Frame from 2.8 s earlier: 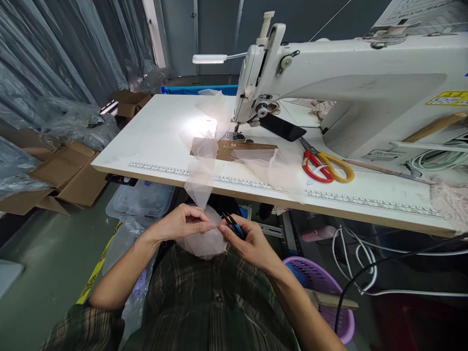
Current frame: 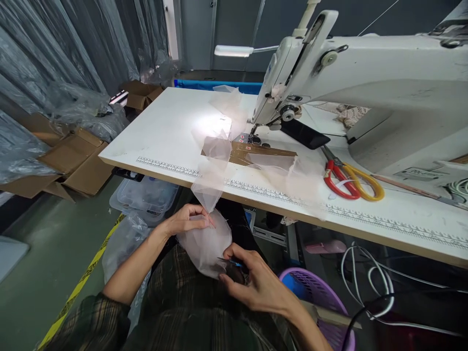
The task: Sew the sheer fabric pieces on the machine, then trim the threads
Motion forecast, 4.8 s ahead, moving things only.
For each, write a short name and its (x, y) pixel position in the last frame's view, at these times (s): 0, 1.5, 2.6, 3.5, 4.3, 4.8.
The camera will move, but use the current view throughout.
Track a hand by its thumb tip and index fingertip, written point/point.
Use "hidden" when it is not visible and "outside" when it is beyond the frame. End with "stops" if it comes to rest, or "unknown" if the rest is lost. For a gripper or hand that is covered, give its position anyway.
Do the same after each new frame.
blue thread snips: (234, 268) (221, 252) (231, 203) (227, 263) (210, 222) (220, 234)
sheer pink fabric piece: (207, 245) (197, 261) (209, 231) hidden hidden hidden
sheer pink fabric piece: (209, 183) (209, 183) (209, 185) (202, 261) (197, 250) (197, 252)
left hand: (212, 223)/(208, 226) (208, 246)/(207, 249) (222, 258)/(225, 234) (210, 228)/(214, 230) (204, 224)/(206, 228) (209, 234)/(206, 238)
right hand: (223, 272)/(226, 262) (207, 256)/(214, 256) (216, 197)/(213, 202) (216, 265)/(226, 267) (211, 217)/(211, 231) (208, 239)/(207, 236)

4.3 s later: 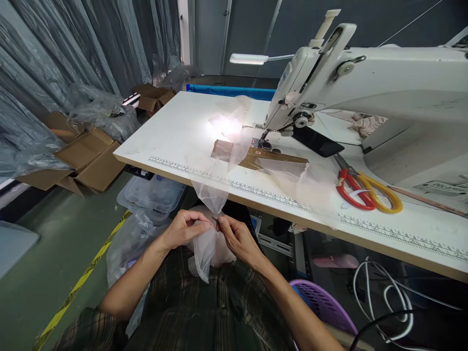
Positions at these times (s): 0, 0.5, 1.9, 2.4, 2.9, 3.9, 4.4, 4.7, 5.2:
blue thread snips: (218, 223) (227, 236) (231, 253) (235, 262) (217, 222) (236, 235) (236, 239) (236, 236) (234, 233)
sheer pink fabric piece: (211, 187) (211, 187) (205, 221) (211, 251) (209, 244) (204, 243) (210, 250) stops
left hand: (212, 225)/(213, 229) (216, 235)/(213, 239) (200, 220)/(207, 211) (220, 228)/(214, 229) (214, 223)/(216, 225) (199, 215)/(195, 212) (225, 242)/(228, 234) (215, 224)/(215, 227) (217, 237)/(208, 232)
right hand: (219, 218)/(218, 233) (216, 240)/(214, 237) (214, 249)/(215, 253) (223, 263)/(228, 267) (218, 216)/(219, 233) (221, 239)/(218, 236) (222, 236)/(219, 244) (220, 237)/(219, 237) (218, 231)/(217, 240)

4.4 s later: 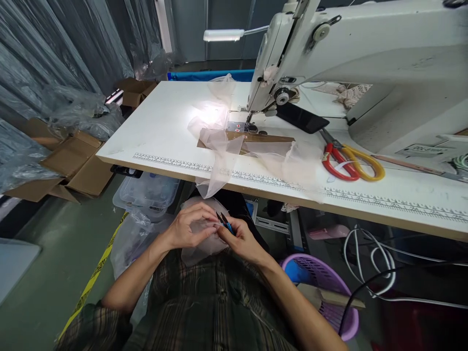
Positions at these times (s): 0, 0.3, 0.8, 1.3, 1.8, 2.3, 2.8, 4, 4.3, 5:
blue thread snips: (227, 225) (227, 223) (225, 220) (232, 227) (237, 235) (249, 219) (235, 227) (227, 197) (224, 187) (222, 257)
sheer pink fabric piece: (203, 240) (203, 237) (203, 239) (205, 236) (218, 243) (215, 224) (207, 226) (205, 231) (205, 231) hidden
sheer pink fabric piece: (221, 166) (221, 166) (221, 166) (221, 166) (221, 166) (221, 166) (221, 166) (220, 168) (213, 175) (188, 254)
left hand: (217, 229)/(220, 221) (206, 214)/(207, 217) (209, 226)/(201, 222) (201, 234)/(201, 229) (215, 238)/(224, 220) (203, 206)/(205, 193) (194, 201)/(191, 191) (192, 211)/(196, 204) (180, 202)/(186, 198) (197, 218)/(210, 226)
right hand: (213, 224)/(212, 233) (212, 225)/(212, 226) (209, 220)/(210, 229) (217, 226)/(219, 234) (221, 242)/(226, 246) (238, 217)/(231, 212) (225, 223)/(225, 213) (213, 197)/(216, 204) (206, 183)/(218, 194) (208, 263)/(220, 269)

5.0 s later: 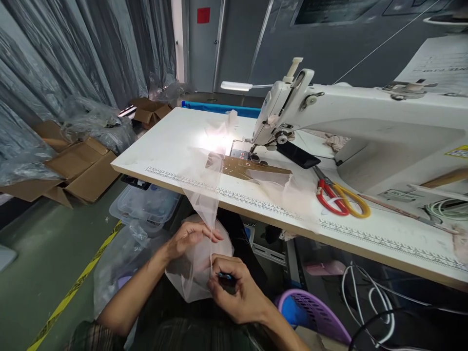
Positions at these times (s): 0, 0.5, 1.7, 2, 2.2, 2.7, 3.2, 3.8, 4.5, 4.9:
blue thread snips: (225, 278) (215, 238) (222, 266) (236, 243) (235, 243) (228, 218) (220, 269) (212, 236) (204, 233) (217, 247)
sheer pink fabric piece: (194, 270) (194, 271) (196, 277) (205, 247) (210, 251) (214, 251) hidden hidden hidden hidden
sheer pink fabric piece: (204, 193) (204, 193) (204, 193) (204, 193) (204, 193) (205, 198) (197, 248) (201, 261) (197, 258) (197, 254)
left hand: (204, 235)/(213, 245) (207, 240)/(207, 242) (204, 266)/(205, 263) (202, 221)/(204, 217) (212, 235)/(215, 224) (215, 250)/(223, 241) (196, 229)/(201, 229) (203, 235)/(209, 236) (200, 233)/(204, 240) (198, 221)/(197, 225)
right hand: (211, 283)/(223, 290) (218, 230)/(212, 245) (209, 268)/(212, 274) (226, 239)/(225, 245) (226, 238)/(226, 245) (215, 213)/(214, 215) (207, 270)/(213, 273) (215, 226)/(214, 246) (204, 232)/(202, 244) (222, 230)/(206, 250)

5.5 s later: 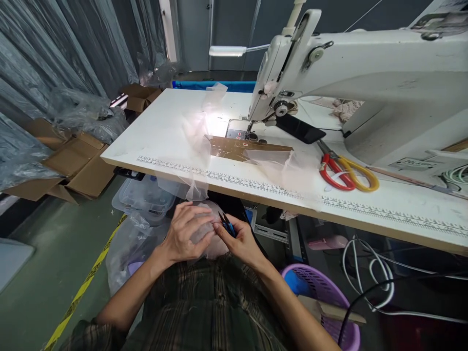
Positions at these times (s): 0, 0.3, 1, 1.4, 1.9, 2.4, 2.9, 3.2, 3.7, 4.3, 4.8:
blue thread snips: (228, 226) (225, 227) (223, 227) (210, 224) (236, 261) (239, 234) (244, 219) (222, 202) (222, 252) (213, 219) (207, 215)
sheer pink fabric piece: (207, 235) (205, 241) (199, 239) (199, 241) (209, 273) (210, 249) (211, 232) (213, 233) hidden hidden hidden
sheer pink fabric piece: (186, 186) (186, 186) (186, 186) (186, 186) (186, 186) (186, 186) (186, 186) (190, 184) (194, 239) (194, 234) (194, 229)
left hand: (210, 230)/(213, 221) (208, 223)/(214, 220) (204, 225)/(201, 227) (204, 224)/(204, 229) (199, 286)/(206, 264) (214, 237)/(220, 230) (223, 243)/(223, 219) (223, 244)/(225, 222) (195, 217)/(200, 210) (201, 217)/(201, 218) (198, 214)/(201, 220)
right hand: (214, 224)/(213, 231) (211, 226)/(207, 230) (207, 227)/(208, 234) (210, 221)/(213, 239) (217, 269)/(221, 270) (223, 244)/(223, 240) (230, 213)/(232, 213) (209, 197)/(207, 196) (210, 259)/(214, 262) (217, 210)/(212, 226) (205, 207)/(207, 223)

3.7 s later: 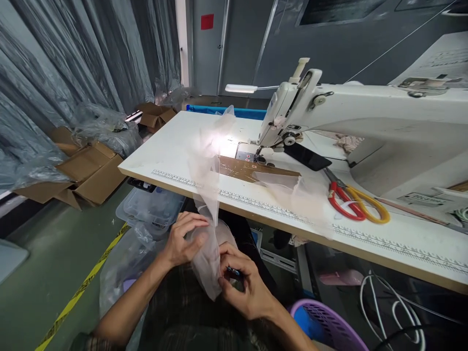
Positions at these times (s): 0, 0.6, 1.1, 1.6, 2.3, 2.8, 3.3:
blue thread snips: (233, 274) (222, 238) (215, 233) (213, 234) (247, 253) (232, 219) (229, 274)
sheer pink fabric piece: (207, 256) (205, 252) (205, 247) (204, 250) (221, 255) (223, 255) hidden
sheer pink fabric piece: (207, 190) (207, 190) (207, 190) (207, 190) (207, 190) (210, 194) (203, 236)
left hand: (205, 234)/(210, 227) (211, 234)/(210, 236) (208, 231)/(209, 237) (211, 239)/(207, 246) (222, 243)/(227, 232) (232, 267)/(235, 243) (195, 243)/(202, 238)
right hand: (220, 280)/(223, 284) (227, 229)/(220, 246) (214, 225)/(215, 241) (218, 231)/(215, 245) (235, 248)/(236, 252) (220, 214)/(216, 215) (217, 280)/(221, 284)

